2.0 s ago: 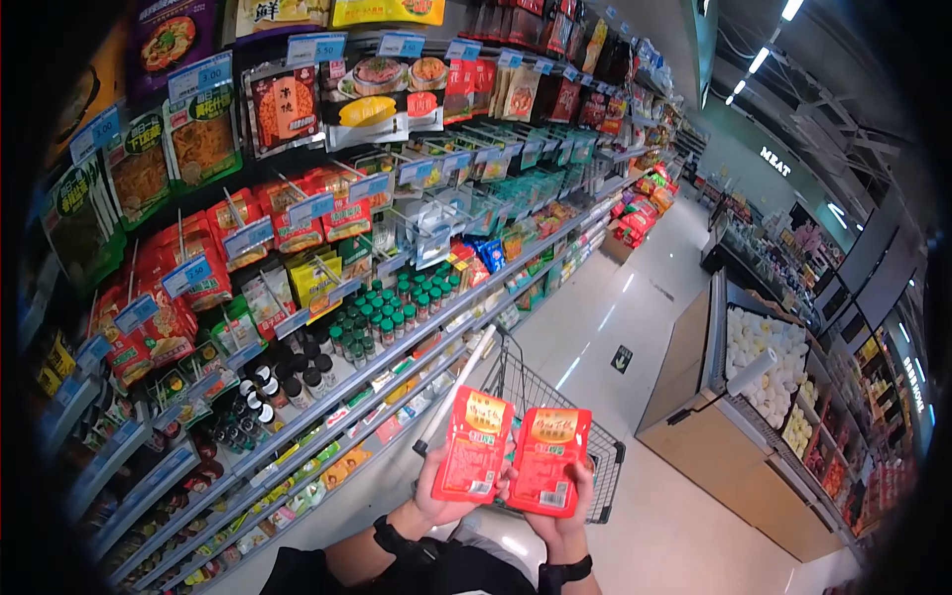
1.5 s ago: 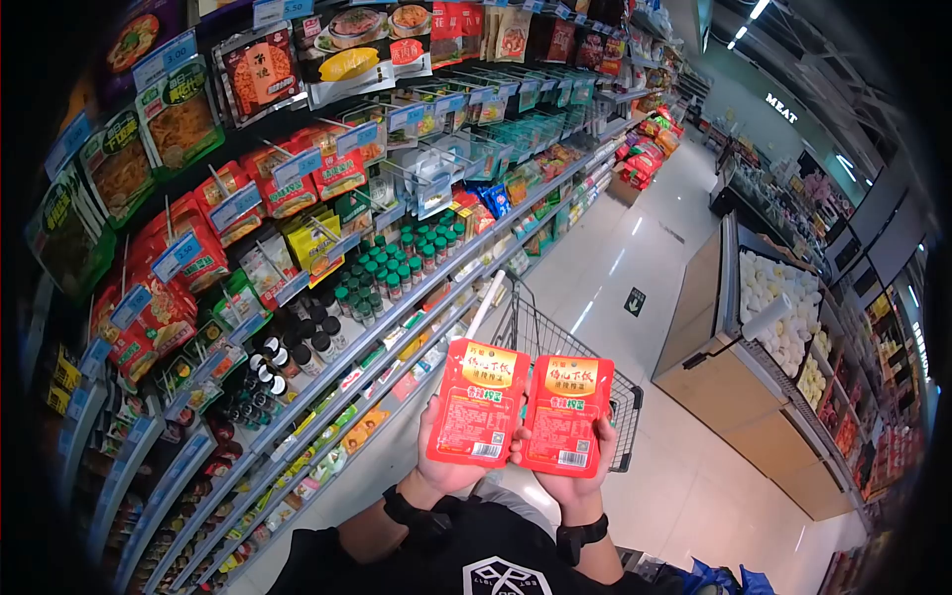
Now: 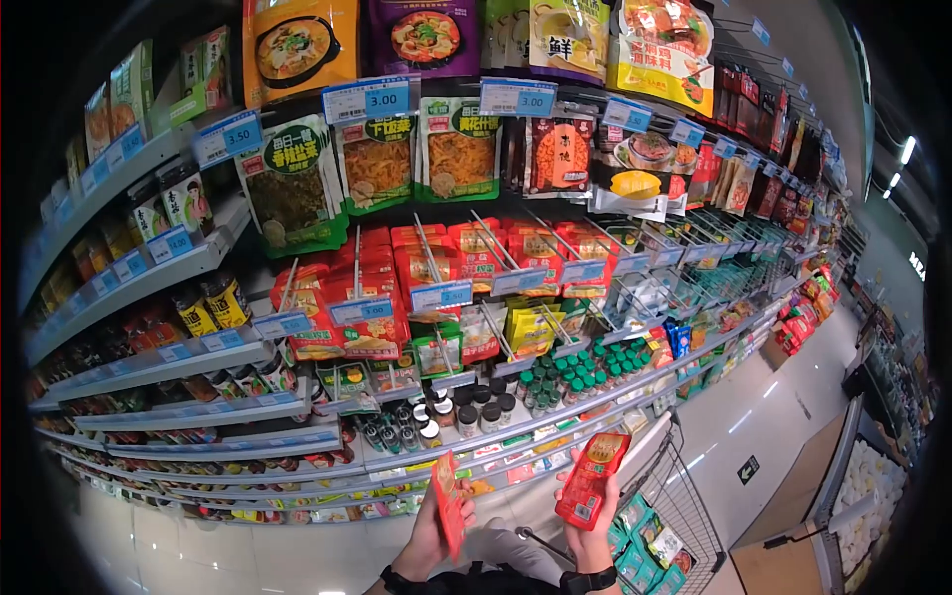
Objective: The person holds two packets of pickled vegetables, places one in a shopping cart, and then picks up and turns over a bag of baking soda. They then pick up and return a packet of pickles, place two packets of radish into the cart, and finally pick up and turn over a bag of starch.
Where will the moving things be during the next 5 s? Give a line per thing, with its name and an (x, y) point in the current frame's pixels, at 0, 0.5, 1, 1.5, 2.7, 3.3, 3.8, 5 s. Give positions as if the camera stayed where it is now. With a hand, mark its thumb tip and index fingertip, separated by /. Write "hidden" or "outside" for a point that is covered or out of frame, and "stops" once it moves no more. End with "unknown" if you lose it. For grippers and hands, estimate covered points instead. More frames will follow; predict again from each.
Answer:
red pickled vegetable packet: (592, 480) (545, 348) (516, 334) (516, 300) (488, 263) stops
red pickled vegetable packet: (448, 504) (480, 428) (468, 398) (468, 391) (514, 365) (534, 341) (511, 321) (504, 319)
left hand: (434, 488)/(459, 466) (486, 364)/(503, 350) (488, 324)/(495, 289) (496, 311)/(504, 282) (485, 329)/(488, 333) (549, 348)/(518, 302) (542, 335)/(517, 288) (534, 333)/(528, 298)
right hand: (616, 474)/(594, 450) (525, 374)/(559, 328) (505, 344)/(528, 299) (498, 322)/(526, 281) (538, 362)/(512, 332) (538, 323)/(537, 315) (526, 309)/(520, 298) (526, 309)/(522, 298)

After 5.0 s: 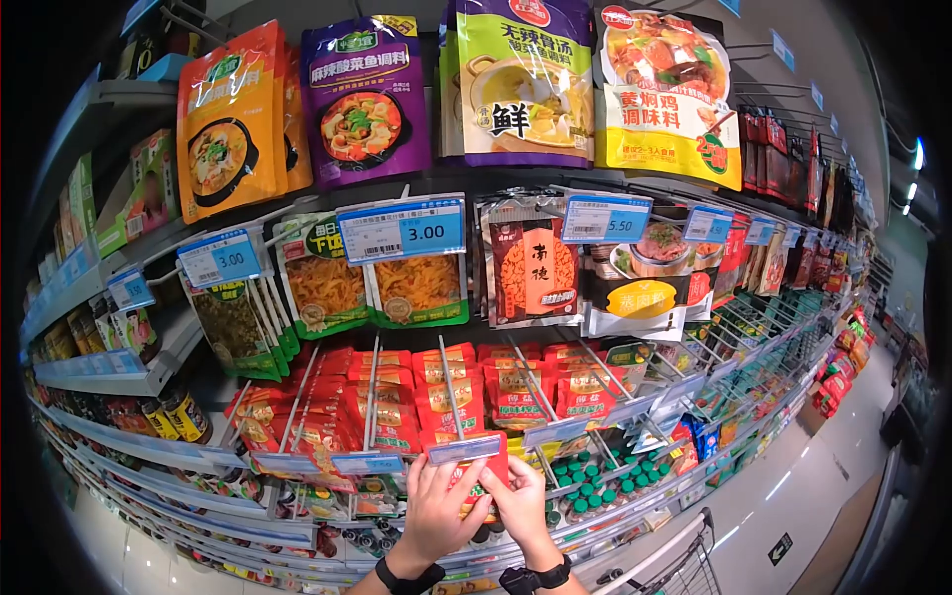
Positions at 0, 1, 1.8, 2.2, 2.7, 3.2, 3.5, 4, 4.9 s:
red pickled vegetable packet: (470, 466) (472, 448) (451, 396) (451, 396) (451, 396) (451, 396) (451, 396) (451, 396) hidden
wire shopping cart: (677, 565) (677, 565) (677, 565) (677, 565) (677, 565) (677, 565) (677, 565) (677, 565) outside
left hand: (488, 501)/(481, 463) (486, 488)/(484, 438) (505, 557)/(519, 512) outside/(523, 578) outside outside outside outside/(654, 570) (633, 567)/(626, 564)
right hand: (482, 471)/(482, 454) (496, 457)/(504, 441) outside outside outside unknown

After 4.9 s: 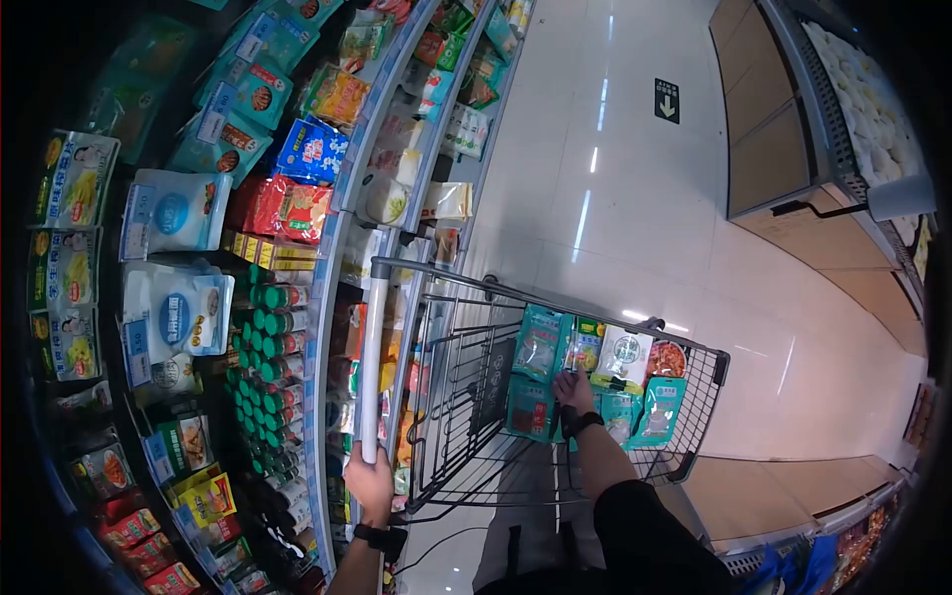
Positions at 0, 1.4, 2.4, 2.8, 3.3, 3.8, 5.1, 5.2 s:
green and silver pickled radish packet: (585, 348) hidden outside outside outside outside (755, 570) (725, 583)
wire shopping cart: (550, 387) (535, 347) (542, 315) stops
left hand: (377, 450)/(369, 452) (377, 425)/(359, 407) outside outside outside outside outside outside
right hand: (579, 366)/(570, 371) (574, 510)/(592, 493) outside outside outside outside (707, 571)/(702, 594) (791, 556)/(684, 594)

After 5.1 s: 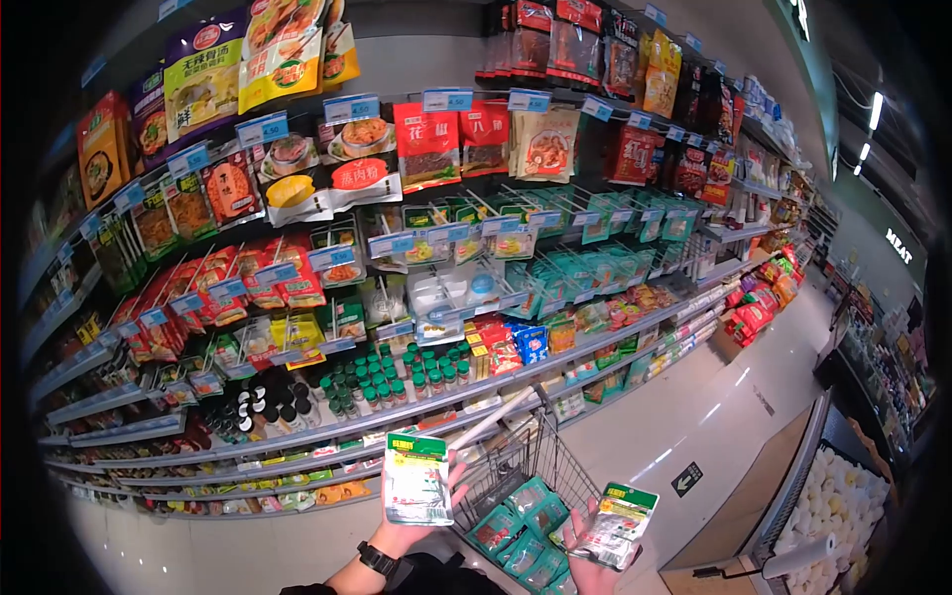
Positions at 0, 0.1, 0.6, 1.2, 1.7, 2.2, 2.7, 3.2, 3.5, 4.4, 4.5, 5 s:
green and silver pickled radish packet: (616, 525) (607, 519) (587, 514) (576, 523) (570, 526) (565, 521) (523, 493) (483, 456) (482, 450) (484, 292) (464, 279) (452, 253)
green and silver pickled radish packet: (418, 479) (413, 482) (430, 488) (427, 504) (414, 504) (428, 488) (433, 463) (416, 427) (375, 398) (433, 312) (431, 313) (425, 297)
left hand: (387, 456)/(441, 449) (392, 460)/(436, 451) (388, 457)/(461, 458) (388, 468)/(459, 475) (382, 476)/(439, 472) (422, 486)/(418, 460) (416, 448)/(425, 441) (398, 406)/(409, 405) (382, 371)/(394, 387) (434, 268)/(453, 258) (436, 265)/(456, 258) (425, 246)/(452, 243)
right hand: (595, 532)/(602, 509) (629, 527)/(601, 497) (629, 515)/(579, 489) (618, 526)/(569, 496) (591, 526)/(559, 504) (570, 527)/(557, 513) (533, 505)/(542, 488) (496, 470)/(504, 458) (489, 457)/(485, 445) (482, 305)/(505, 292) (472, 291)/(495, 276) (457, 262)/(485, 248)

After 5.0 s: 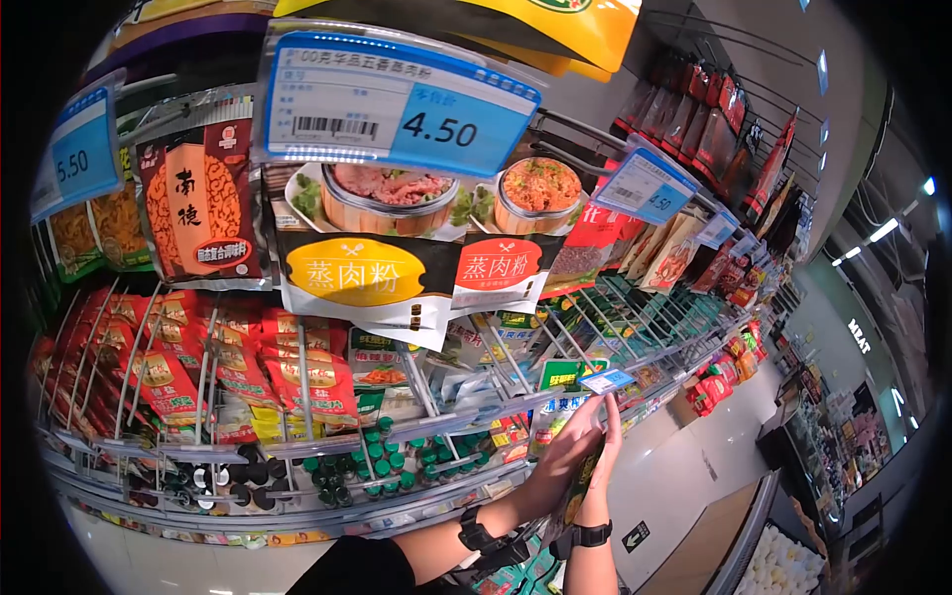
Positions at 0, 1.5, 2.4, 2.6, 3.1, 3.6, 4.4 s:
green and silver pickled radish packet: (570, 393) (524, 345) (524, 345) (524, 345) (524, 345) hidden hidden
green and silver pickled radish packet: (573, 491) (576, 460) (564, 418) (560, 405) (561, 391) (551, 336) (551, 336)
left hand: (594, 429)/(599, 402) (558, 421)/(558, 422) (623, 469)/(612, 421) (624, 473)/(611, 420) (609, 476)/(600, 426) (582, 495)/(585, 458) (443, 578)/(444, 558)
right hand: (582, 413)/(606, 390) (576, 491)/(576, 471) (568, 429)/(569, 416) (566, 430)/(566, 418) (543, 421)/(545, 411) (551, 413)/(556, 401) outside

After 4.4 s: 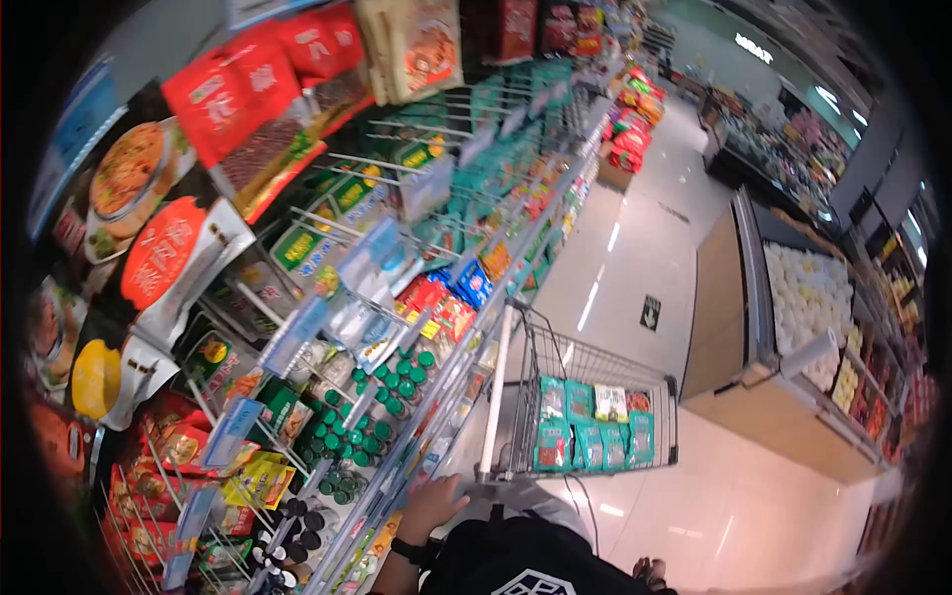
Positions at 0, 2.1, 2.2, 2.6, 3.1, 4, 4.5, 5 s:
white and lime green starch bag: (610, 402) (610, 402) (610, 402) (610, 402) (605, 393) (644, 418) (586, 515) (608, 519)
wire shopping cart: (583, 405) hidden hidden (606, 358) (595, 363) (631, 389) (662, 420) (662, 420)

